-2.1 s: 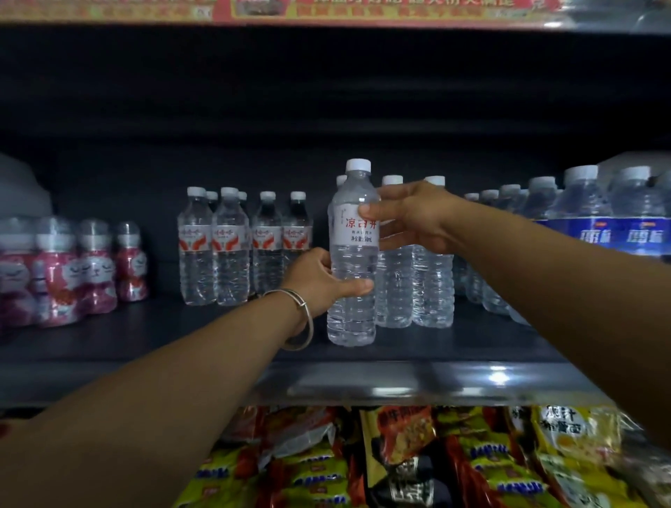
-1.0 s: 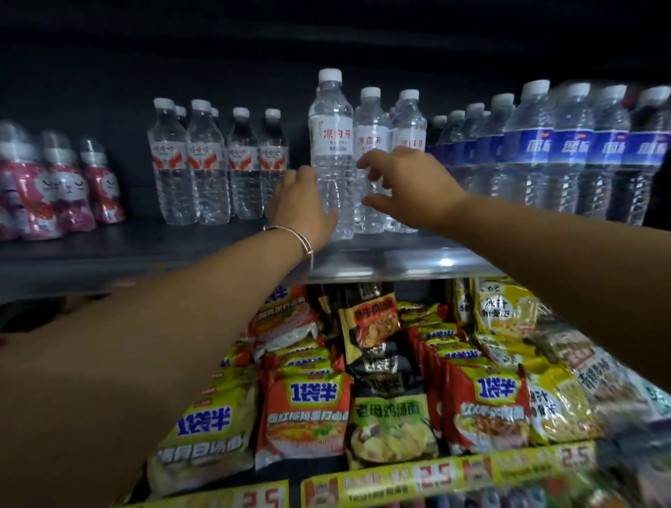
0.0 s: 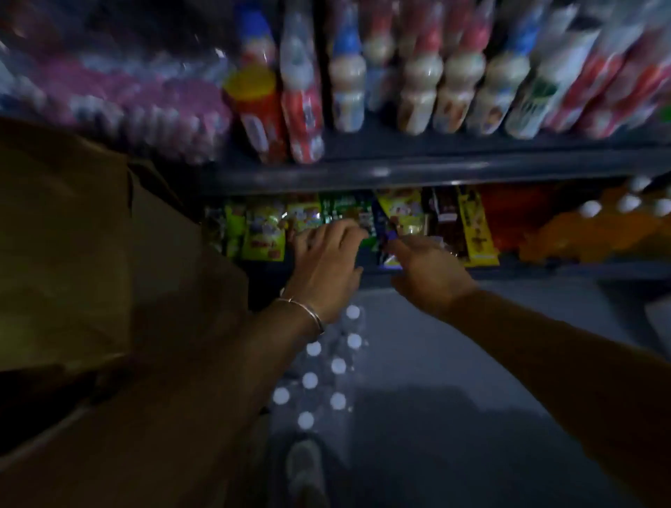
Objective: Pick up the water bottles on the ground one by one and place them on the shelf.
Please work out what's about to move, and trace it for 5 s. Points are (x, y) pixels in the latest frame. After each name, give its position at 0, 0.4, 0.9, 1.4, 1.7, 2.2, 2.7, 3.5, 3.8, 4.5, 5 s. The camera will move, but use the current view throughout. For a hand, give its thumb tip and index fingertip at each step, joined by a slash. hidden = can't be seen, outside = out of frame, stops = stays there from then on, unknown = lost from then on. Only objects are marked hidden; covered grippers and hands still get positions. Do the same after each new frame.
water bottle with white label: (351, 316) (351, 316) (354, 317) (404, 248) hidden hidden hidden hidden hidden hidden hidden
left hand: (358, 272)/(363, 237) (340, 321)/(346, 299) (343, 323)/(347, 299) (385, 283)/(390, 228) (534, 11)/outside unknown
right hand: (398, 274)/(390, 247) (350, 324)/(366, 294) (349, 322)/(359, 307) (380, 240)/(389, 226) outside unknown

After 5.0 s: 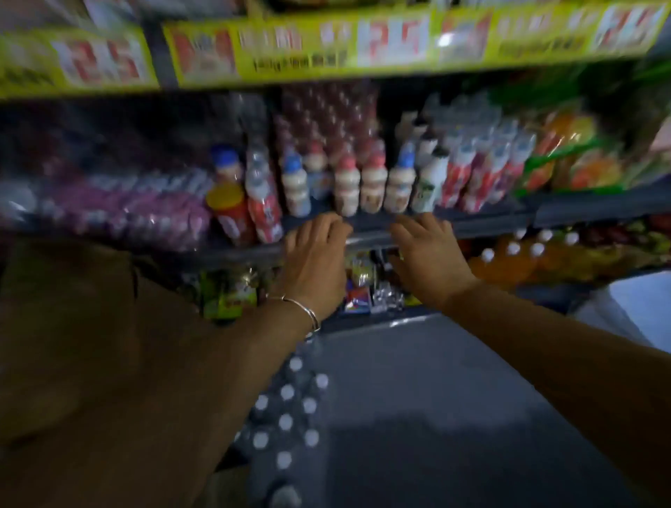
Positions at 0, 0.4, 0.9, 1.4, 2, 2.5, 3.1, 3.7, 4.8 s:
water bottle with red and white label: (319, 388) (319, 388) (314, 387) (321, 364) (195, 2) hidden hidden hidden hidden
left hand: (333, 268)/(349, 232) (311, 368)/(319, 346) (306, 384)/(314, 363) (319, 371)/(318, 347) (287, 172)/(268, 71) unknown
right hand: (398, 269)/(393, 240) (330, 380)/(336, 349) (313, 391)/(324, 370) (318, 359)/(326, 353) (185, 4)/(265, 54) unknown

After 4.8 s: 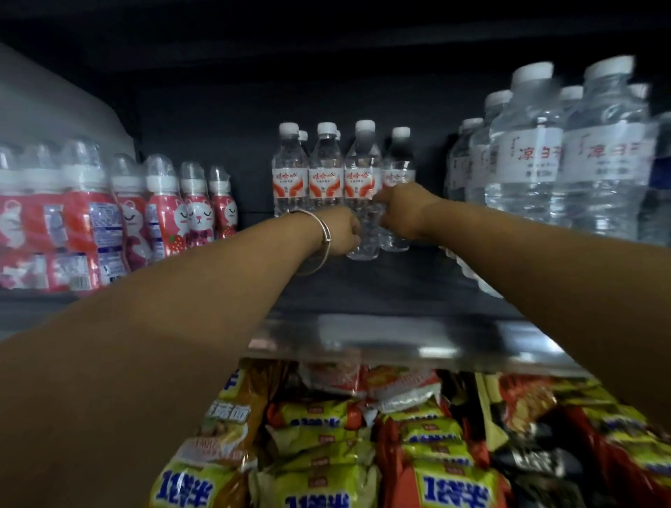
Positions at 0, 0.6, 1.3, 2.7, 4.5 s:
water bottle with red and white label: outside outside outside outside (389, 173)
left hand: (359, 237)/(360, 235) (544, 497)/(531, 427) outside outside (346, 237)/(361, 238)
right hand: (381, 208)/(378, 205) outside/(571, 440) outside outside (372, 194)/(387, 182)

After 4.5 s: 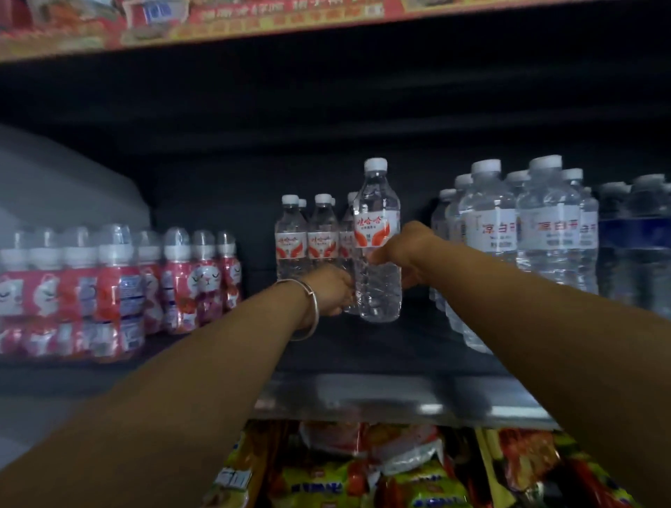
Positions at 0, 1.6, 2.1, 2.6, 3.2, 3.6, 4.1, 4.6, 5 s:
water bottle with red and white label: (377, 241) (391, 249) stops
left hand: (342, 296)/(356, 297) (381, 306)/(387, 295) outside outside outside outside outside outside outside
right hand: (364, 259)/(376, 247) (405, 275)/(401, 267) outside outside unknown

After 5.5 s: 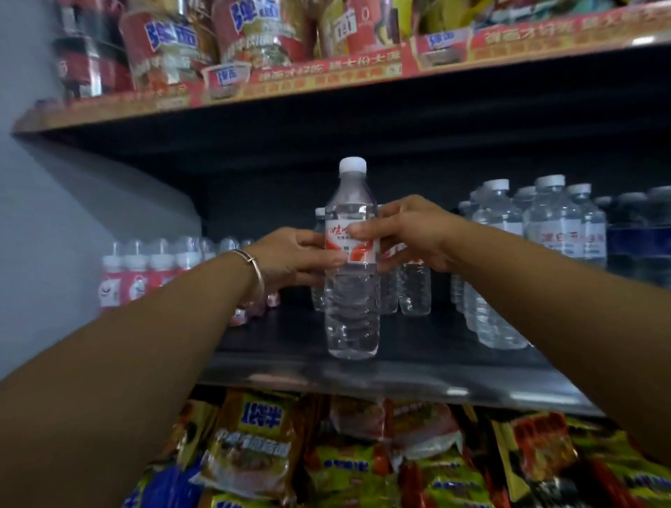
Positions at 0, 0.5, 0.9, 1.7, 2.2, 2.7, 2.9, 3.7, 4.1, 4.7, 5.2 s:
water bottle with red and white label: (352, 259) (315, 264) (316, 263) stops
water bottle with red and white label: hidden hidden hidden hidden hidden hidden hidden hidden hidden outside (447, 483)
left hand: (345, 263)/(349, 252) (316, 316)/(312, 311) (317, 306)/(312, 300) (318, 296)/(307, 293) (414, 452)/(403, 399) outside outside outside outside outside (410, 408)/(420, 420)
right hand: (349, 233)/(353, 233) (305, 250)/(316, 246) (307, 270)/(318, 263) (339, 281)/(334, 264) (460, 493)/(443, 448) outside outside unknown

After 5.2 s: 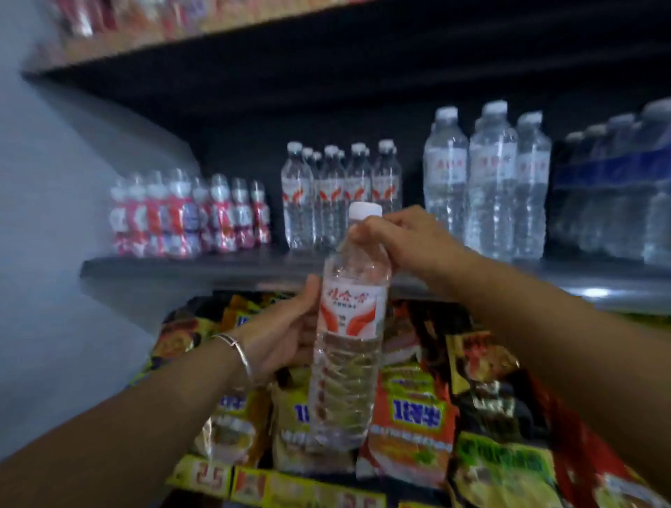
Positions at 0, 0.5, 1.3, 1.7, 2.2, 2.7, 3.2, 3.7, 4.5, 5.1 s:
water bottle with red and white label: (351, 327) (289, 170) (316, 189) (321, 196) (321, 192) (321, 192) hidden hidden hidden hidden
left hand: (326, 274)/(351, 301) (296, 201)/(306, 205) (296, 222)/(300, 215) (303, 228)/(311, 220) (298, 226)/(305, 214) (335, 270)/(338, 234) outside outside outside outside
right hand: (346, 229)/(357, 257) (299, 90)/(307, 122) (313, 198)/(321, 194) (313, 205)/(325, 200) (318, 198)/(335, 204) (351, 259)/(352, 213) outside outside outside outside

